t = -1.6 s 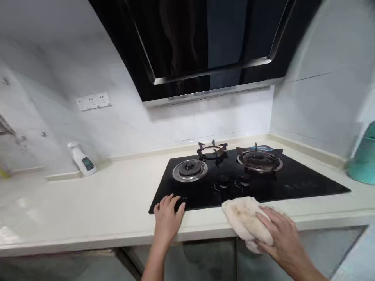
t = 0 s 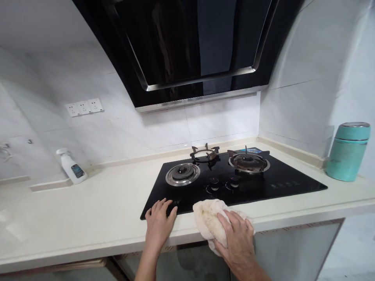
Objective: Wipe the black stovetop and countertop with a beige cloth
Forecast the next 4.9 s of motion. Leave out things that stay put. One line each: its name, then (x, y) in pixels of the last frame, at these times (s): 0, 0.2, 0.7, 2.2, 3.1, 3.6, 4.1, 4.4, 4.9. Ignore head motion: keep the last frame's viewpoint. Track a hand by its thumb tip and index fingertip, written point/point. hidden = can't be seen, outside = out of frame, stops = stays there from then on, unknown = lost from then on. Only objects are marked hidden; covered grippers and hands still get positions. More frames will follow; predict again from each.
beige cloth: (214, 222) (212, 223) (201, 224) (193, 208) (186, 219) (190, 219) (205, 214) (193, 215) (141, 209)
left hand: (173, 207)/(172, 202) (173, 208)/(172, 202) (174, 208)/(172, 202) (172, 206)/(172, 202) (171, 205)/(170, 199) (175, 206)/(171, 194) (206, 209)/(203, 194) (187, 209)/(189, 198) (135, 204)/(135, 198)
right hand: (220, 233)/(217, 216) (218, 234)/(215, 217) (202, 238)/(204, 219) (190, 208)/(190, 192) (183, 227)/(183, 198) (203, 206)/(198, 197) (218, 202)/(214, 196) stops

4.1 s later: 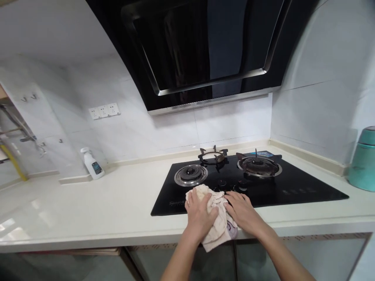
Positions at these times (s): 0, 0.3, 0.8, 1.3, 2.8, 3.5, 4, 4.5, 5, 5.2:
beige cloth: (212, 215) (199, 214) (151, 205) (148, 215) (162, 230) (118, 232) (194, 230) (230, 226) (165, 231) (148, 232)
left hand: (213, 209)/(210, 195) (194, 208)/(196, 198) (146, 200)/(146, 195) (144, 212)/(141, 208) (154, 249)/(155, 227) (106, 252)/(114, 229) (201, 251)/(195, 226) (239, 247)/(228, 224) (162, 245)/(156, 230) (145, 244)/(141, 231)
right hand: (225, 204)/(221, 198) (225, 204)/(222, 200) (224, 205)/(222, 200) (224, 206)/(221, 201) (230, 206)/(224, 204) (224, 210)/(221, 205) (228, 209)/(223, 205) (233, 205)/(228, 202) (231, 208)/(227, 205) (229, 208)/(226, 205)

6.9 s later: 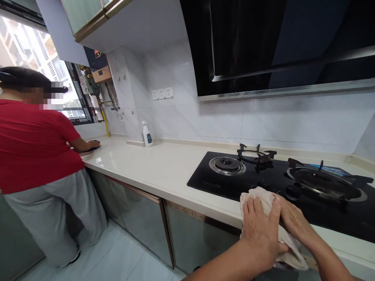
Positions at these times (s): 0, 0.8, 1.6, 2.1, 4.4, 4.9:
beige cloth: (270, 222) (219, 207) (220, 206) (252, 220) hidden hidden
left hand: (295, 252)/(277, 200) (213, 215)/(211, 197) (212, 211)/(214, 196) (256, 217)/(250, 191) unknown
right hand: (279, 204)/(267, 196) (271, 204)/(261, 199) (265, 204)/(257, 200) (268, 207)/(260, 202) unknown

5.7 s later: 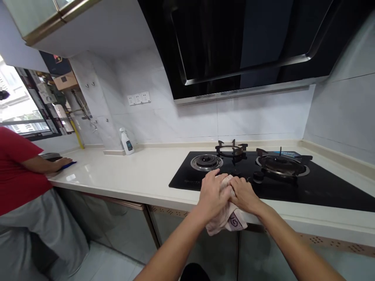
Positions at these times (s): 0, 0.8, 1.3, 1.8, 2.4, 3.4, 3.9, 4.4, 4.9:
beige cloth: (226, 209) (230, 206) (194, 184) (191, 182) (208, 184) (172, 194) (230, 205) (214, 203) (174, 197)
left hand: (228, 190)/(228, 178) (241, 183)/(238, 179) (198, 169)/(196, 166) (194, 168)/(192, 165) (211, 170)/(209, 165) (169, 179)/(167, 177) (238, 194)/(232, 188) (214, 197)/(213, 188) (169, 187)/(167, 179)
right hand: (228, 193)/(228, 190) (250, 196)/(247, 190) (250, 198)/(248, 192) (248, 197)/(247, 192) (251, 200)/(248, 192) stops

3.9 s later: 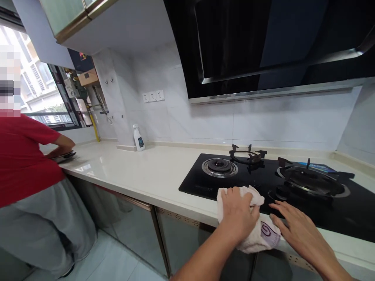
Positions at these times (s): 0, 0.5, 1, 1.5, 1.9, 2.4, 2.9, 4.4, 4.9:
beige cloth: (248, 220) (230, 215) (185, 200) (219, 212) (262, 229) (218, 216) (172, 202) (258, 232) (258, 232)
left hand: (259, 209)/(252, 200) (230, 208)/(229, 197) (179, 190)/(178, 181) (218, 208)/(218, 197) (274, 232)/(269, 218) (213, 213)/(212, 200) (167, 197)/(166, 187) (221, 195)/(219, 188) (222, 197)/(220, 190)
right hand: (273, 217)/(270, 207) (274, 217)/(270, 207) (273, 217)/(269, 207) (272, 216)/(269, 206) (281, 217)/(272, 208) (274, 216)/(271, 208) (272, 215)/(268, 206) (279, 214)/(269, 207) (275, 211)/(270, 202)

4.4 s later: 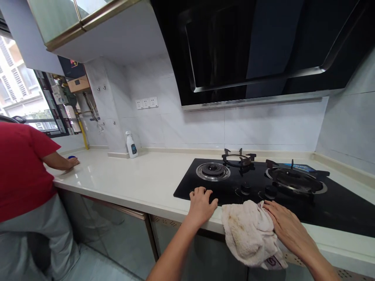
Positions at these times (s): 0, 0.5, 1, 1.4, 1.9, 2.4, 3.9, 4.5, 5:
beige cloth: (251, 233) (250, 233) (235, 227) (233, 228) (304, 245) (240, 225) (234, 219) (277, 227) (301, 233)
right hand: (268, 214)/(260, 208) (264, 211)/(260, 203) (232, 221)/(233, 208) (231, 213)/(230, 208) (311, 215)/(307, 212) (229, 229)/(229, 204) (224, 201)/(222, 191) (274, 209)/(270, 197) (293, 207)/(295, 199)

